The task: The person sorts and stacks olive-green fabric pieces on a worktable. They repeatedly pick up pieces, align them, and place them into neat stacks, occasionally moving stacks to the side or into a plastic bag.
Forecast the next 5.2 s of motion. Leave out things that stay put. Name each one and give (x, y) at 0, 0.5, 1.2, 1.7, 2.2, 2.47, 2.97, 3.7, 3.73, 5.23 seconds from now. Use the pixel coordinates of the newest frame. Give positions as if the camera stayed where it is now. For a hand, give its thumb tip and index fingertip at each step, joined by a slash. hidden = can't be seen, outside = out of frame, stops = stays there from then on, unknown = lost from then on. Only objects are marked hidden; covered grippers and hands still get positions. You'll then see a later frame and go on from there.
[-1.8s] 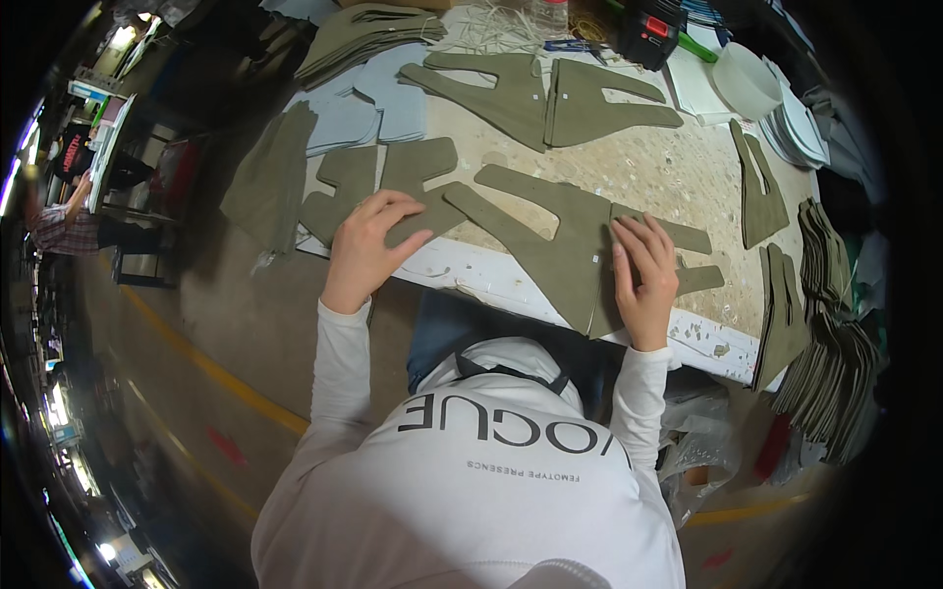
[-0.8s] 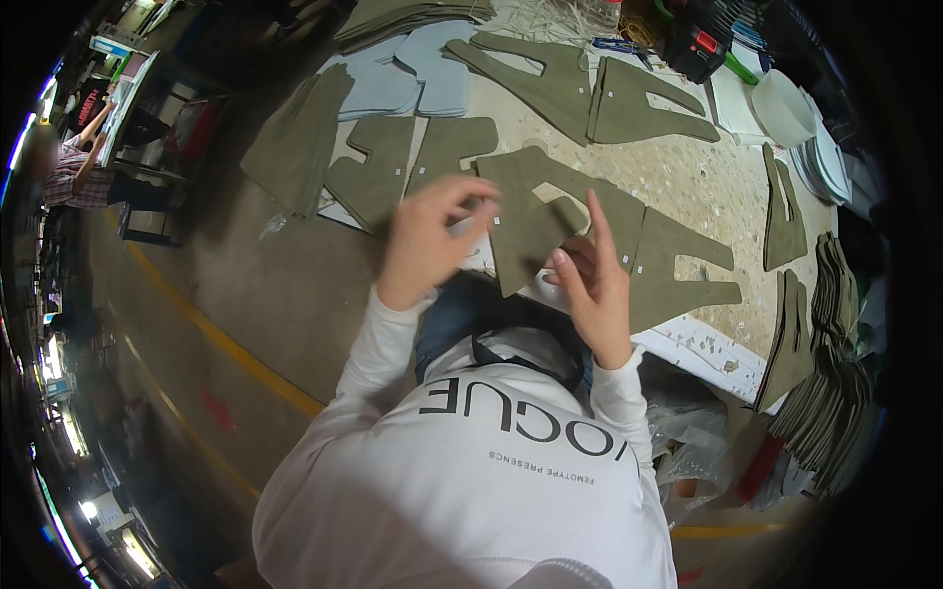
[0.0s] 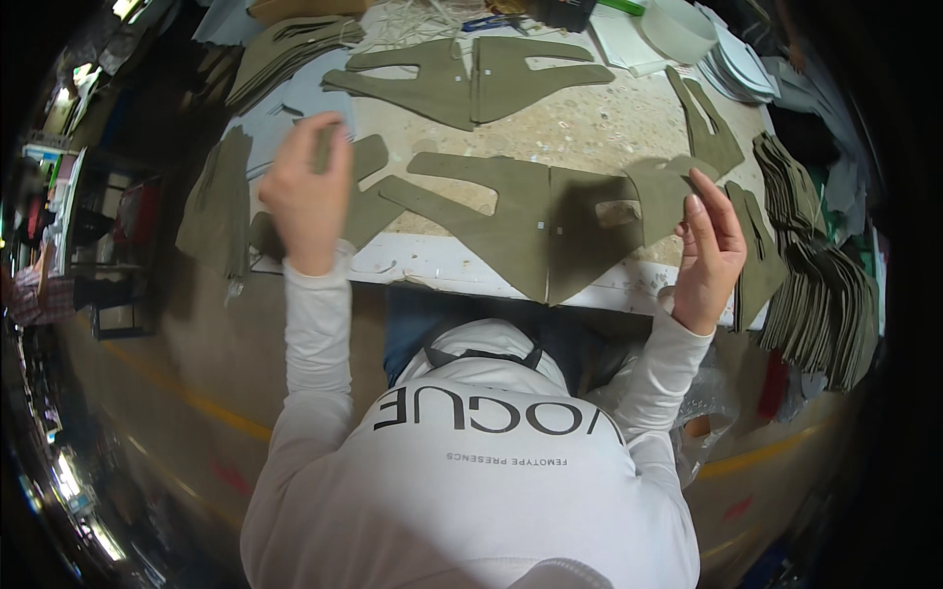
large olive slotted fabric piece: (513, 221) (513, 221) (513, 221) (513, 221) (513, 221) (513, 221) (513, 221) (505, 245) (511, 246) (603, 248)
large olive slotted fabric piece: (579, 224) (579, 224) (579, 224) (579, 224) (579, 224) (579, 224) (602, 234) (420, 215) (419, 216) (433, 244)
small olive notched fabric piece: (663, 199) (586, 207) (575, 214) (574, 216) (576, 213) (577, 211) (592, 203) (415, 184) (413, 185) (433, 209)
small olive notched fabric piece: (320, 144) (524, 185) (475, 163) (507, 195) (522, 200) (522, 190) (522, 190) (518, 197) (520, 198) (608, 200)
left hand: (341, 137)/(337, 126) (478, 242)/(510, 217) (426, 170)/(437, 145) (499, 261)/(525, 240) (505, 282)/(531, 266) (519, 281)/(530, 262) (568, 238)/(587, 203) (378, 211)/(381, 180) (378, 212)/(380, 181) (401, 244)/(407, 207)
right hand: (689, 200)/(691, 174) (596, 254)/(609, 222) (582, 281)/(601, 241) (577, 285)/(595, 245) (576, 284)/(596, 245) (558, 311)/(573, 263) (574, 294)/(574, 270) (526, 239)/(545, 178) (536, 238)/(551, 181) (638, 234)/(629, 197)

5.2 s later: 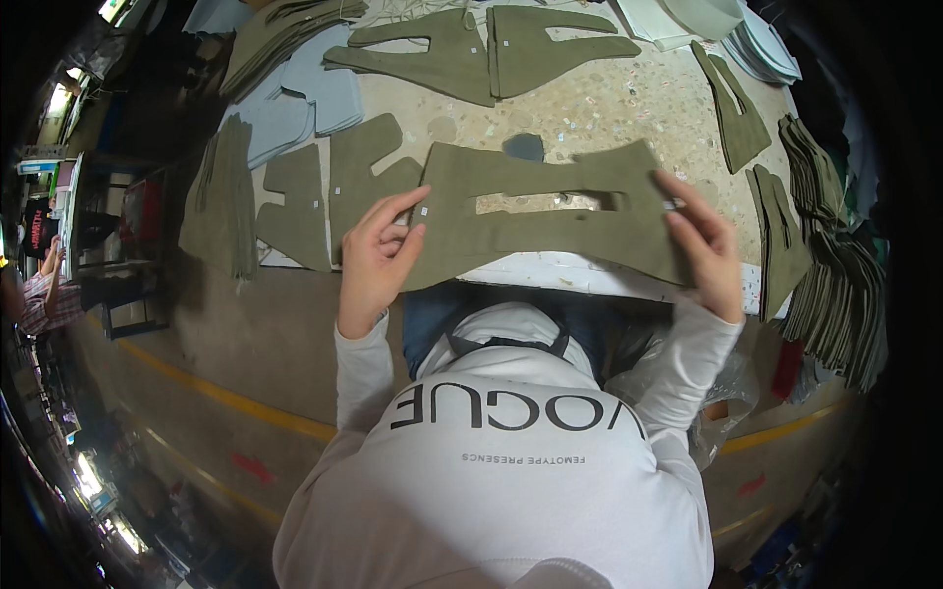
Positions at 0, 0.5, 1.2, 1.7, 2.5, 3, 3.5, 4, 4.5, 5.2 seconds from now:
large olive slotted fabric piece: (637, 236) (673, 206) (516, 191) (300, 177) (181, 142) (216, 204) stops
large olive slotted fabric piece: (457, 233) (463, 244) (434, 294) hidden hidden hidden hidden hidden hidden hidden
large olive slotted fabric piece: (452, 62) (452, 62) (452, 62) (452, 62) (452, 62) (452, 62) (452, 62) (447, 46) (449, 48) (521, 177)
large olive slotted fabric piece: (526, 50) (526, 50) (526, 50) (526, 50) (526, 50) (526, 50) (526, 50) (524, 36) (590, 34) (671, 168)
left hand: (420, 230)/(425, 191) (422, 249)/(431, 203) (434, 235)/(425, 181) (274, 206)/(256, 144) (141, 149)/(132, 132) (208, 247)/(186, 233) (208, 231)/(171, 221) (461, 106)/(466, 84) (455, 93)/(456, 80) (521, 244)/(529, 230)
right hand: (671, 220)/(661, 180) (697, 199)/(683, 150) (464, 218)/(444, 180) (596, 179)/(579, 154) (584, 179)/(567, 157) (588, 186)/(571, 165) (613, 145)/(595, 129) (510, 93)/(510, 75) (652, 15)/(629, 17) (665, 215)/(667, 198)

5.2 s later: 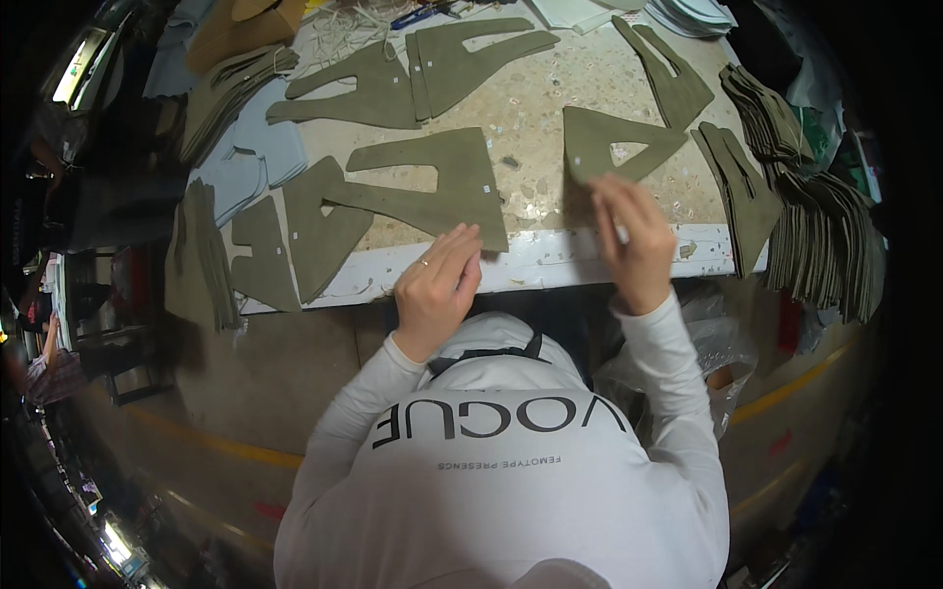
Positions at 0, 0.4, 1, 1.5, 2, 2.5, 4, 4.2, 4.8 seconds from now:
large olive slotted fabric piece: (457, 191) (482, 214) stops
large olive slotted fabric piece: (597, 147) (561, 196) (545, 202) stops
small olive notched fabric piece: (314, 224) (314, 224) (314, 224) (314, 224) (314, 224) (302, 211) (564, 190) (555, 195) (543, 195)
small olive notched fabric piece: (264, 253) (264, 253) (264, 253) (264, 253) (264, 253) (264, 253) (461, 191) (466, 192) (488, 193)
left hand: (470, 255)/(475, 240) (494, 293)/(499, 274) (498, 296)/(504, 277) (523, 288)/(535, 253) (384, 257)/(376, 232) (297, 232)/(292, 224) (471, 254)/(490, 229) (466, 260)/(486, 237) (491, 280)/(508, 262)
right hand: (604, 195)/(603, 178) (557, 276)/(550, 256) (540, 294)/(536, 276) (590, 237)/(600, 187) (618, 200)/(612, 164) (518, 235)/(502, 206) (594, 235)/(610, 192) (587, 249)/(601, 202) (577, 262)/(594, 213)

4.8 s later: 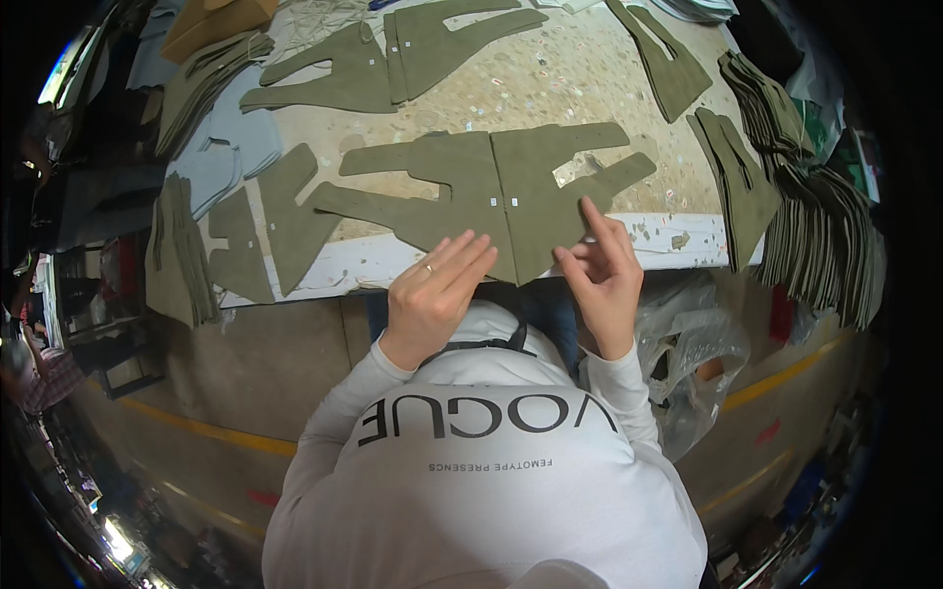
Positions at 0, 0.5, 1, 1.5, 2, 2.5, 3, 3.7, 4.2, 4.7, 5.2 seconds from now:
large olive slotted fabric piece: (446, 221) (446, 221) (446, 221) (462, 233) (687, 244) (526, 233) (523, 230) (527, 168) (466, 204) (301, 170) (172, 261)
large olive slotted fabric piece: (538, 233) (542, 207) (387, 226) (343, 229) (377, 252) (369, 272) (377, 271) (439, 260) hidden hidden hidden
small olive notched fabric piece: (528, 180) (530, 171) (393, 171) (336, 190) (372, 209) (366, 209) (371, 208) (434, 206) hidden hidden hidden
small olive notched fabric piece: (466, 180) (466, 174) (466, 174) (451, 182) (680, 182) (494, 184) (508, 186) hidden hidden hidden hidden
left hand: (472, 269)/(489, 251) (461, 225)/(465, 194) (360, 228)/(379, 169) (323, 223)/(318, 182) (357, 247)/(353, 202) (331, 236)/(334, 207) (363, 243)/(361, 209) (404, 240)/(385, 191) (404, 234)/(381, 180) (287, 226)/(278, 158) (171, 299)/(155, 291)
right hand: (563, 251)/(581, 200) (553, 257)/(552, 228) (582, 227)/(576, 196) (489, 210)/(490, 145) (730, 208)/(722, 130) (546, 195)/(529, 143) (558, 202)/(541, 152) (518, 209)/(499, 150) (417, 246)/(402, 196) (531, 157)/(519, 127) (529, 162)/(512, 142)

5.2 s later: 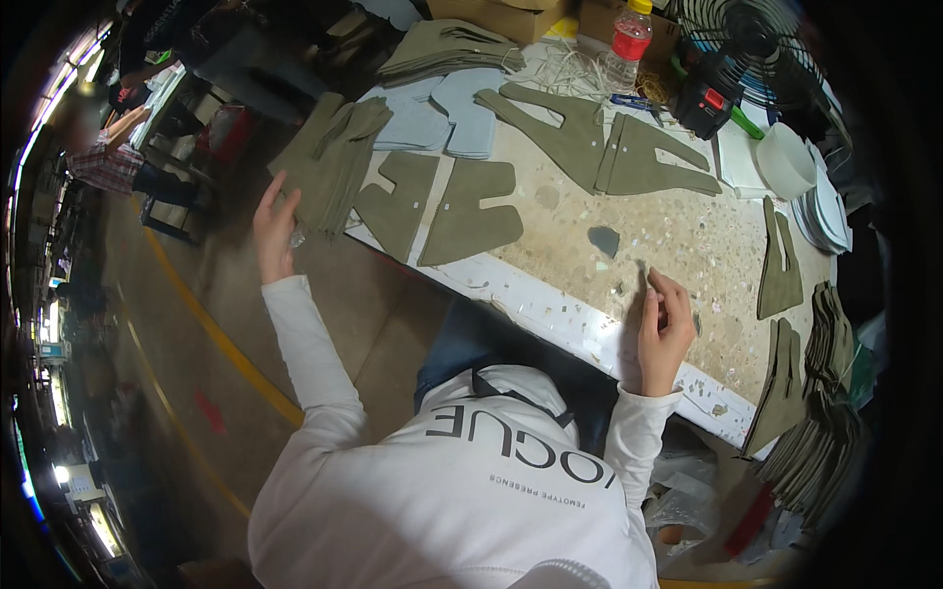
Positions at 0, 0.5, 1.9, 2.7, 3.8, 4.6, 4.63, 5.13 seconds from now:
large olive slotted fabric piece: (321, 162) (329, 81) (327, 162) stops
large olive slotted fabric piece: (576, 141) (576, 141) (577, 127) (587, 141) (597, 293) stops
large olive slotted fabric piece: (638, 156) (638, 156) (637, 148) (794, 236) (643, 319) stops
left hand: (298, 190)/(286, 172) (290, 64)/(288, 46) (567, 178)/(572, 165) (569, 162)/(573, 151) (552, 360)/(568, 349) (553, 347)/(571, 280) stops
right hand: (655, 292)/(653, 270) (648, 280)/(646, 261) (609, 193)/(616, 177) (849, 219)/(844, 216) (590, 384)/(598, 366) (534, 374)/(569, 313) (533, 376)/(566, 316) (536, 357)/(576, 300)

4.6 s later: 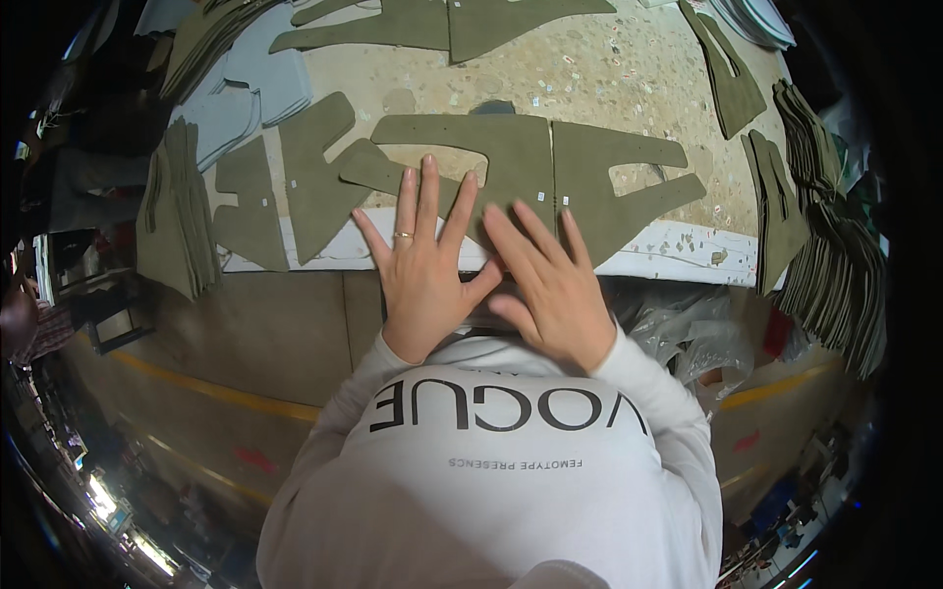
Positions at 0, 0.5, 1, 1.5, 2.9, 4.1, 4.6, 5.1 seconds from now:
large olive slotted fabric piece: (516, 174) (516, 174) (516, 174) (516, 174) (516, 174) (443, 187) (467, 203) (467, 203)
large olive slotted fabric piece: (588, 184) (588, 184) (588, 184) (588, 184) (588, 184) (608, 181) (595, 207) (577, 207)
left hand: (496, 259)/(476, 178) (494, 250)/(475, 171) (488, 243)/(466, 168) (330, 207)/(280, 191) (370, 156)/(350, 117) (409, 199)/(387, 146) (340, 193)/(299, 166) (308, 173)/(281, 171)
right hand: (487, 308)/(491, 222) (479, 289)/(493, 200) (587, 169)/(593, 108) (575, 276)/(588, 202) (689, 171)/(687, 135) (638, 177)/(635, 135) (620, 228)/(651, 183) (645, 208)/(663, 173)

